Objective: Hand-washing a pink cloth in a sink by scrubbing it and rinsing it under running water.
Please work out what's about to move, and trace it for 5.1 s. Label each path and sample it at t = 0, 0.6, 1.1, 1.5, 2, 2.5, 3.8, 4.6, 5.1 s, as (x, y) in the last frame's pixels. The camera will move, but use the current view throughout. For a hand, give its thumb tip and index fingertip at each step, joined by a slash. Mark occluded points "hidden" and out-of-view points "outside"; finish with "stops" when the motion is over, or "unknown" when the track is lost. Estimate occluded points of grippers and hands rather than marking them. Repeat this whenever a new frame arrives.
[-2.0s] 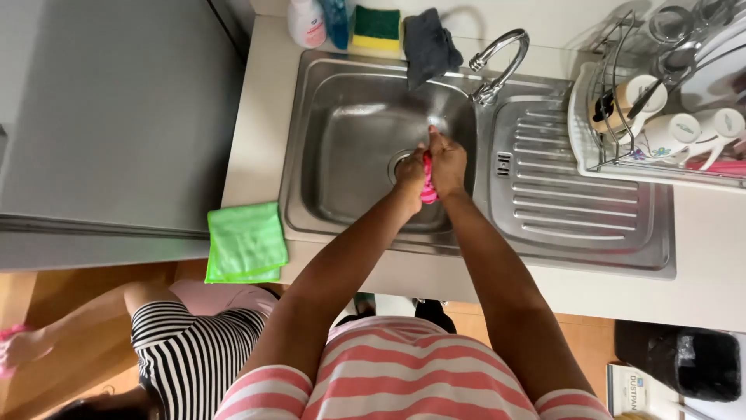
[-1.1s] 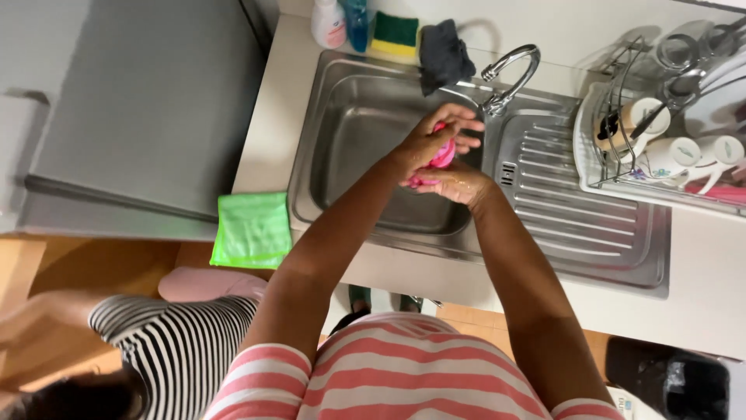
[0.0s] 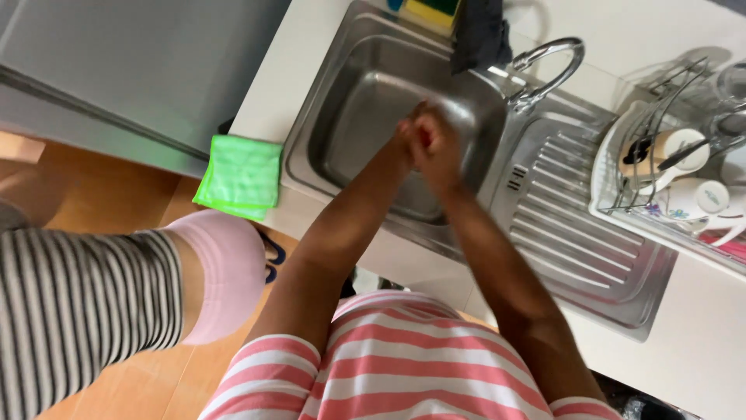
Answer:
pink striped cloth: (423, 134) (438, 125) (472, 115) (479, 96) (484, 104) (467, 135) (479, 104) (425, 130) (467, 120)
chrome faucet handle: (520, 100) (521, 98) (518, 90) (525, 93) (536, 97) stops
left hand: (436, 111)/(447, 129) (453, 116)/(436, 105) (466, 109)/(471, 88) (480, 70)/(485, 60) (484, 76)/(487, 92) (495, 95)/(482, 99) (492, 110)/(478, 119) (462, 109)/(463, 116) (488, 89)/(469, 99)
right hand: (406, 122)/(414, 128) (518, 95)/(528, 86) (517, 82)/(515, 78) (505, 91)/(493, 86) (483, 91)/(478, 100) (497, 91)/(483, 97) (501, 82)/(499, 63) (431, 103)/(432, 125) (479, 122)/(484, 91)

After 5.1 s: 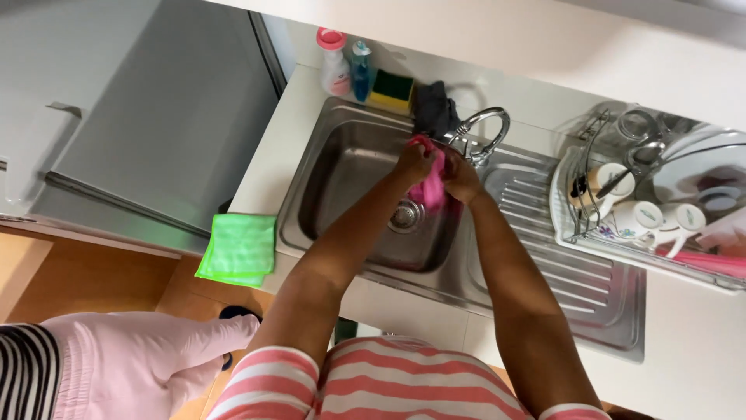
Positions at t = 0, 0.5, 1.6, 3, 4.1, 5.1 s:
pink striped cloth: (430, 178) (447, 158) hidden (448, 174) (431, 164) (384, 253)
left hand: (442, 152)/(429, 162) (435, 148)/(428, 160) (453, 117)/(448, 150) (471, 135)/(462, 154) (419, 132)/(424, 130) (364, 213)/(365, 219)
right hand: (439, 179)/(439, 154) (460, 156)/(458, 143) (414, 171)/(418, 159) (435, 175)/(446, 171) (451, 150)/(443, 138) (398, 303)/(379, 291)

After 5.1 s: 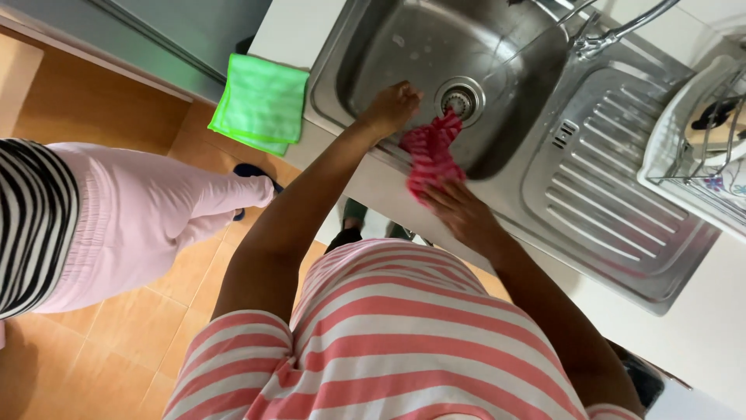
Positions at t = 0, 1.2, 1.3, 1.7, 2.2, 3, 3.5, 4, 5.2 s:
pink striped cloth: (432, 154) (542, 51) (560, 25) (545, 17) (575, 8) (536, 35) (543, 7) (517, 33) (494, 65)
left hand: (418, 97)/(417, 104) outside outside outside (600, 7)/outside outside outside (524, 21)/(515, 9) (515, 9)/(512, 5)
right hand: (433, 214)/(416, 197) (569, 25)/outside (537, 41)/(543, 18) (565, 22)/(565, 3) (565, 14)/outside (530, 53)/(549, 25) (568, 14)/(567, 1) (532, 14)/(527, 14) (542, 59)/(540, 31)

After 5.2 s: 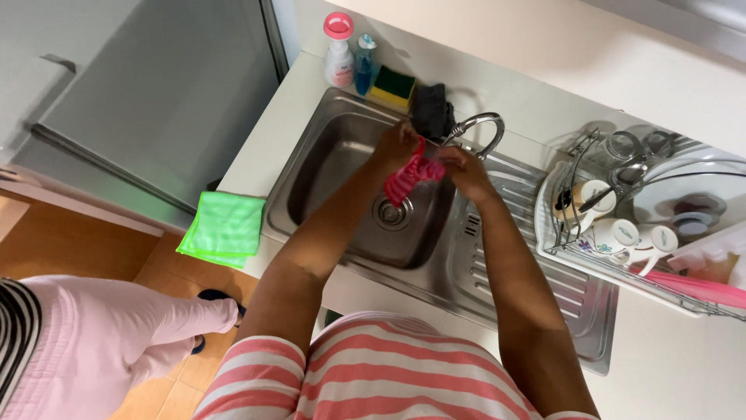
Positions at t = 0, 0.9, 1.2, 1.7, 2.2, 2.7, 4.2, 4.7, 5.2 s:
pink striped cloth: (411, 175) (424, 173) (407, 197) (423, 171) (440, 165) (425, 153) (428, 170) (432, 157) (412, 164)
left hand: (417, 141)/(415, 138) (436, 126)/(438, 136) (440, 135)/(437, 145) (452, 146)/(441, 137) (423, 153)/(424, 148) (449, 135)/(437, 131) (450, 123)/(443, 147) (404, 144)/(399, 144) (435, 117)/(448, 118)
right hand: (441, 168)/(435, 152) (436, 139)/(433, 147) (417, 144)/(422, 143) (451, 138)/(446, 138) (478, 125)/(467, 132) (429, 160)/(435, 147) (411, 174)/(413, 176) (425, 160)/(450, 153) (436, 147)/(437, 134)

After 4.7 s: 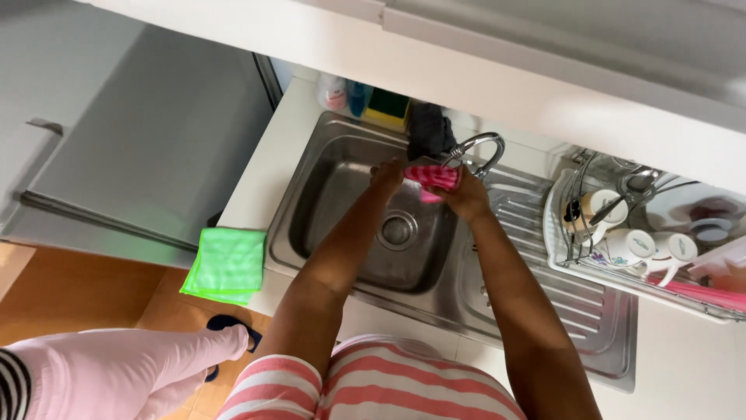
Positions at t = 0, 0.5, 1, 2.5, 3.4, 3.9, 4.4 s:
pink striped cloth: (432, 178) (413, 192) (415, 185) (418, 200) (424, 181) (412, 181) (423, 184)
left hand: (404, 164)/(398, 164) (433, 143)/(446, 142) (428, 137)/(439, 134) (437, 165)/(432, 158) (431, 152)/(422, 148) (417, 156)/(413, 161) (429, 142)/(412, 137)
right hand: (425, 187)/(451, 176) (435, 173)/(436, 160) (444, 164)/(440, 159) (438, 146)/(435, 149) (449, 176)/(417, 177) (415, 164)/(408, 187) (423, 192)/(424, 161)

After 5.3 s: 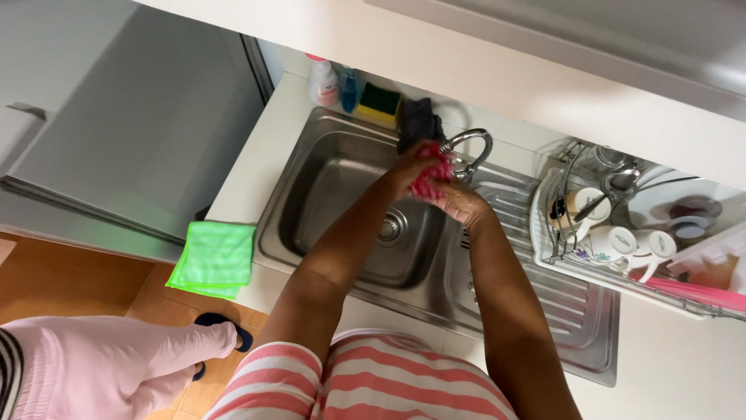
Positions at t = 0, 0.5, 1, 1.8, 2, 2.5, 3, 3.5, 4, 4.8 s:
pink striped cloth: (431, 173) (425, 175) (419, 177) (422, 180) (409, 193) (423, 178) (407, 180) (413, 174) (414, 185) (421, 177)
left hand: (452, 164)/(448, 141) (445, 141)/(442, 165) (424, 145)/(419, 147) (431, 182)/(424, 164) (422, 154)/(424, 155) (403, 154)/(404, 158) (390, 140)/(392, 146) (391, 132)/(397, 132) (432, 146)/(434, 141) (433, 168)/(436, 152)
right hand: (425, 180)/(422, 164) (405, 194)/(408, 193) (420, 184)/(425, 163) (443, 153)/(437, 152) (442, 163)/(452, 165) (455, 165)/(448, 166) (454, 150)/(442, 159) (464, 141)/(448, 148) (417, 164)/(416, 152) (428, 164)/(431, 162)

